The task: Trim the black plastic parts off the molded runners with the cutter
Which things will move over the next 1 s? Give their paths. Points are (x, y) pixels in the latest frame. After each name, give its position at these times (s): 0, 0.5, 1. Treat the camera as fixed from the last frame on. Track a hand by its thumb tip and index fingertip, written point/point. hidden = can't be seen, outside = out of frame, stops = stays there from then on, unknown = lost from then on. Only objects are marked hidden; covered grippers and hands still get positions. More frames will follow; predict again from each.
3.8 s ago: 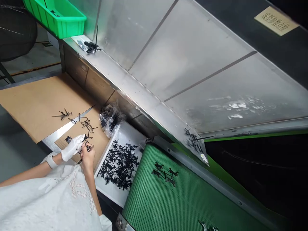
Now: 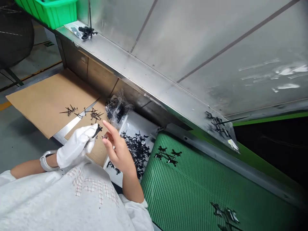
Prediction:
metal cutter knife: (104, 137) (109, 148) (115, 159)
black plastic part: (97, 131) (105, 144) (103, 145)
left hand: (99, 127)/(89, 142) (109, 140)/(93, 157) unknown
right hand: (103, 138)/(100, 121) (105, 150)/(101, 130) (100, 150)/(97, 134)

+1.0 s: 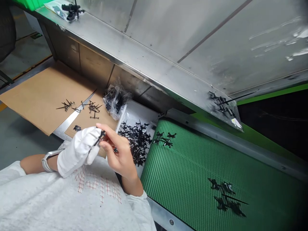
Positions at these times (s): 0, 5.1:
right hand: (99, 141)/(93, 125) (91, 142)/(100, 148)

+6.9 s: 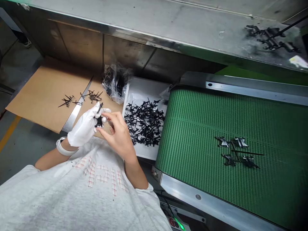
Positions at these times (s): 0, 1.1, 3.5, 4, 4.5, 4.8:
metal cutter knife: hidden hidden hidden hidden (119, 139) (115, 134)
black plastic part: (99, 119) (107, 121) (108, 132) stops
left hand: (100, 104)/(104, 108) (109, 118)/(105, 127) (109, 123)/(106, 135) unknown
right hand: (97, 128)/(99, 115) (104, 131)/(110, 118) (108, 142)/(100, 123) (106, 143)/(99, 123) (110, 147)/(102, 119) (107, 137)/(102, 123)

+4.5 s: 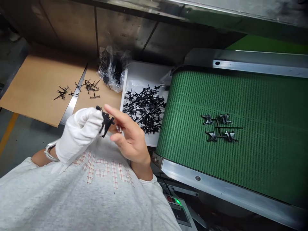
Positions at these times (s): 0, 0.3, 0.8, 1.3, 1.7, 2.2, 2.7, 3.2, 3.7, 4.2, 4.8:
metal cutter knife: (118, 128) (113, 124) (115, 122) (111, 123) (112, 123) (113, 122) (115, 122) (116, 118) (120, 126) (129, 127) (131, 128)
black plastic part: (106, 122) (105, 122) (98, 117) (93, 115) (93, 116) (95, 117) (94, 117) (98, 118) (102, 119) (107, 120) (106, 119)
right hand: (109, 137)/(98, 108) (105, 127)/(99, 112) (116, 125)/(116, 125) (106, 130)/(104, 122) (91, 140)/(101, 125) (84, 136)/(95, 132) (100, 136)/(107, 126) (120, 120)/(109, 108) (117, 134)/(105, 111) (115, 126)/(109, 118) (116, 120)/(116, 119)

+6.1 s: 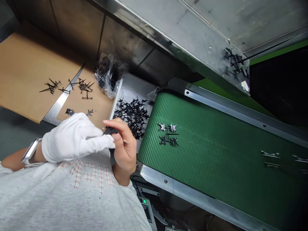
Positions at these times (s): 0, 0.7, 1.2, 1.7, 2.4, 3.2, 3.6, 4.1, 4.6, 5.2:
metal cutter knife: hidden (100, 138) (99, 137) (99, 136) (103, 135) (112, 142) (112, 144) (113, 146) (112, 146) (114, 143)
black plastic part: (110, 131) (83, 119) (73, 112) (74, 113) (77, 113) stops
black plastic part: (90, 113) (90, 113) (90, 113) (90, 113) (92, 113) (129, 155) (130, 153) hidden hidden hidden
left hand: (110, 139)/(90, 147) (90, 121)/(91, 122) (73, 115)/(72, 112) (82, 110)/(80, 107) (94, 113)/(92, 112) (110, 140)/(101, 143) (109, 132)/(95, 143) (115, 134)/(95, 142) (112, 133)/(95, 141) (117, 135)/(97, 140)
right hand: (112, 133)/(101, 122) (101, 127)/(99, 123) (99, 128)/(98, 129) (100, 127)/(98, 129) (109, 124)/(98, 128) (108, 148)/(102, 126) (108, 148)/(103, 127) (108, 149)/(105, 127) (108, 152)/(108, 127) (109, 147)/(104, 126)

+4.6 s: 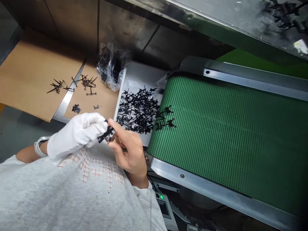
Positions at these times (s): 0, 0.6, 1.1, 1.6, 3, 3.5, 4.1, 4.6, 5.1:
metal cutter knife: (111, 138) (113, 134) (125, 130) (121, 128) (127, 126) (123, 128) (115, 127) (119, 130) (122, 126)
left hand: (112, 125)/(95, 134) (116, 126)/(97, 133) (116, 121)/(98, 129) (116, 121)/(100, 125) (114, 129)/(107, 128) unknown
right hand: (109, 144)/(105, 118) (108, 139)/(102, 117) (114, 134)/(106, 119) (110, 128)/(108, 123) (115, 124)/(112, 123) (129, 129)/(117, 109) (110, 131)/(109, 111) (113, 131)/(113, 110) (116, 127)/(115, 110)

